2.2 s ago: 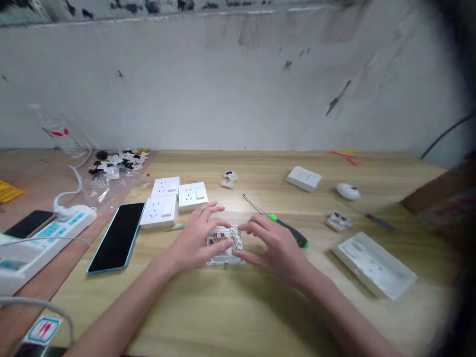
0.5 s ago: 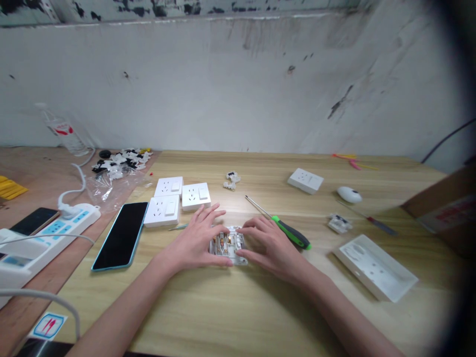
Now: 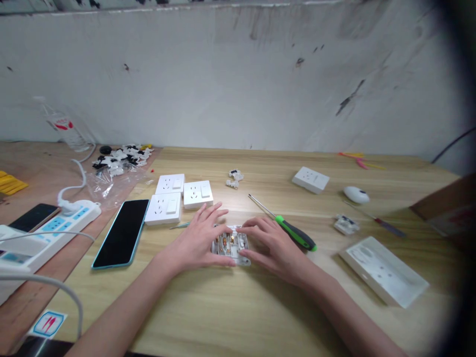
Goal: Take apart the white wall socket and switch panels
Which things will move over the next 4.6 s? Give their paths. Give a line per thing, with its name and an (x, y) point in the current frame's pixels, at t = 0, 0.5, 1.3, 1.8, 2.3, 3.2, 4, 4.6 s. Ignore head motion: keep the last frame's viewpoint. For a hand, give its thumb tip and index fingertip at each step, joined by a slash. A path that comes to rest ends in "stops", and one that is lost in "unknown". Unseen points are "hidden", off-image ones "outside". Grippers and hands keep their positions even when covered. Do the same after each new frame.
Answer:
white and black socket insert: (236, 175) (236, 175) (236, 175) (236, 175) (236, 175) (228, 214) (226, 244) (226, 241)
small white switch part: (232, 183) (232, 183) (232, 183) (230, 183) (239, 193) stops
left hand: (235, 268)/(233, 234) (236, 268)/(234, 234) (236, 268)/(234, 234) (235, 257)/(235, 222) (219, 225)/(221, 216) (229, 226)/(227, 197) (227, 256)/(229, 229) (222, 240)/(225, 227)
right hand: (244, 251)/(235, 233) (242, 253)/(236, 235) (244, 251)/(237, 229) (231, 185)/(231, 183) (239, 189)/(241, 188) (235, 209)/(233, 205) (257, 216)/(255, 217) (239, 246)/(232, 226)

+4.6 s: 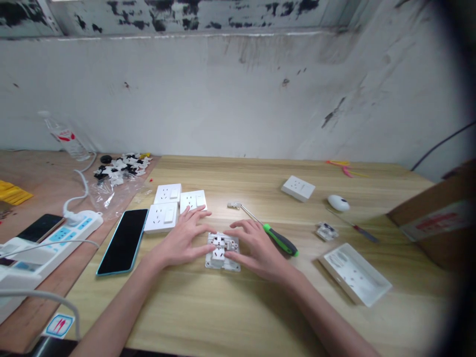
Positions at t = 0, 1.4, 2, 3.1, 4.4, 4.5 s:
white socket and switch cover: (356, 274) (356, 274) (356, 274) (339, 261) (228, 246) (227, 246)
left hand: (214, 247)/(217, 235) (216, 249)/(216, 239) (222, 262)/(224, 242) (223, 261)/(228, 242) (216, 265)/(224, 229) (216, 265)/(223, 231)
right hand: (228, 253)/(223, 235) (223, 262)/(218, 238) (225, 262)/(220, 240) (326, 271)/(329, 230) (235, 272)/(233, 227) (235, 272)/(231, 229)

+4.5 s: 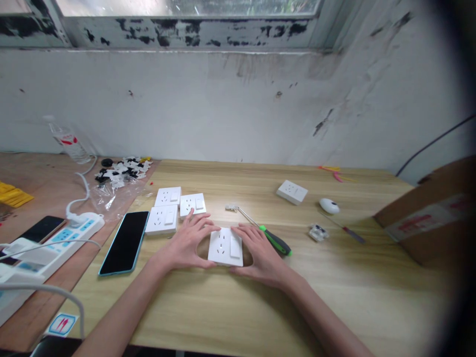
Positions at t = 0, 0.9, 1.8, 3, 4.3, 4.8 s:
white socket and switch cover: (225, 246) (226, 244) (226, 244) (230, 244) (231, 249) (235, 247)
left hand: (215, 264)/(222, 232) (216, 265)/(222, 233) (216, 264)/(221, 234) (216, 263)/(223, 225) (216, 243)/(225, 236) (216, 239)/(220, 241)
right hand: (233, 271)/(229, 230) (235, 265)/(231, 229) (234, 266)/(231, 230) (240, 262)/(237, 230) (246, 253)/(242, 248) (253, 253)/(249, 256)

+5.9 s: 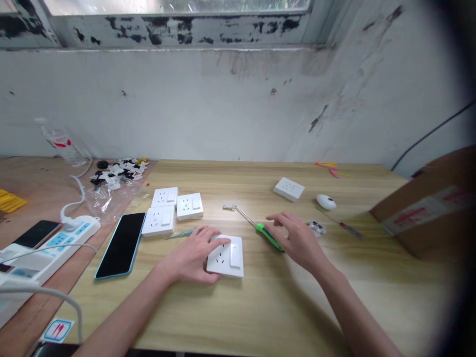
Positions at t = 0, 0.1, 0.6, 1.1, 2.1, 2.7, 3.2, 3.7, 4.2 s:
white socket and switch cover: (226, 256) (222, 255) (222, 253) (218, 248) (214, 230) (222, 235) (224, 235) (223, 236) (221, 241)
thin red and blue screwdriver: (343, 225) (343, 225) (344, 223) (274, 248) (252, 252) (257, 259) (256, 261) (265, 265) (312, 230)
left hand: (218, 275)/(232, 240) (214, 274)/(231, 240) (218, 275)/(233, 236) (213, 270)/(225, 223) (207, 228)/(213, 218) (216, 251)/(222, 231) (218, 251)/(224, 231) (217, 254)/(224, 234) (193, 235)/(194, 224)
right hand: (269, 224)/(268, 220) (281, 223)/(281, 218) (342, 223)/(347, 227) (278, 258)/(266, 247) (255, 259)/(245, 252) (262, 266)/(251, 257) (262, 272)/(254, 257) (271, 272)/(265, 265) (317, 235)/(317, 232)

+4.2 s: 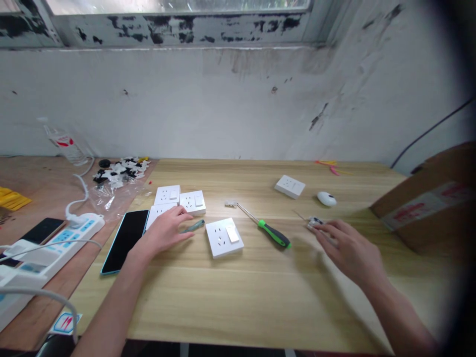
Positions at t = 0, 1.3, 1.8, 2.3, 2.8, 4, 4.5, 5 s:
white socket and switch cover: (224, 237) (228, 234) (229, 233) (228, 231) (228, 232) (225, 229) (221, 224) (222, 226)
thin red and blue screwdriver: (314, 226) (334, 232) stops
slim teal tester screwdriver: (193, 227) (259, 260) (260, 262) (250, 259) (248, 254) (259, 256) (249, 252) (250, 253)
left hand: (196, 231)/(197, 221) (223, 251)/(231, 231) (224, 248)/(230, 228) (223, 245)/(229, 226) (225, 248)/(229, 228) (219, 248)/(227, 224) (217, 238)/(221, 217) (219, 242)/(222, 220)
right hand: (319, 231)/(319, 229) (283, 280)/(271, 264) (278, 279)/(267, 266) (263, 281)/(254, 260) (253, 267)/(247, 251) (258, 256)/(251, 250) (255, 258)/(249, 254) (255, 259)/(249, 254)

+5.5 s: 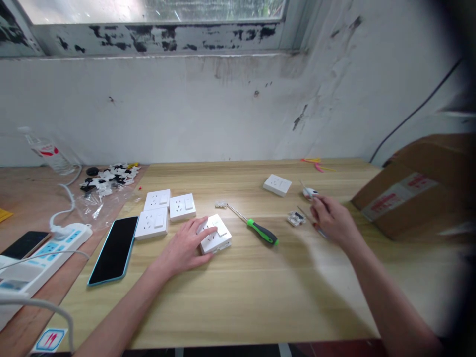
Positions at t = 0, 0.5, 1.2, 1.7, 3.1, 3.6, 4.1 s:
white socket and switch cover: (214, 233) (215, 227) (203, 221) stops
slim teal tester screwdriver: (311, 195) (288, 181) (249, 248) (249, 259) (244, 258) (243, 255) (258, 236)
white wall socket panel: (277, 184) (276, 184) (233, 256) (224, 245) (228, 249) (226, 248) (228, 241)
left hand: (209, 253)/(218, 230) (208, 245)/(211, 236) (217, 256)/(228, 251) (213, 250)/(223, 239) (225, 275)/(232, 245) (220, 270)/(232, 242) (218, 270)/(225, 236)
right hand: (314, 200)/(306, 199) (274, 193)/(285, 186) (239, 274)/(242, 252) (257, 264)/(246, 253) (253, 260)/(249, 265) (258, 262)/(245, 258) (257, 236)/(245, 229)

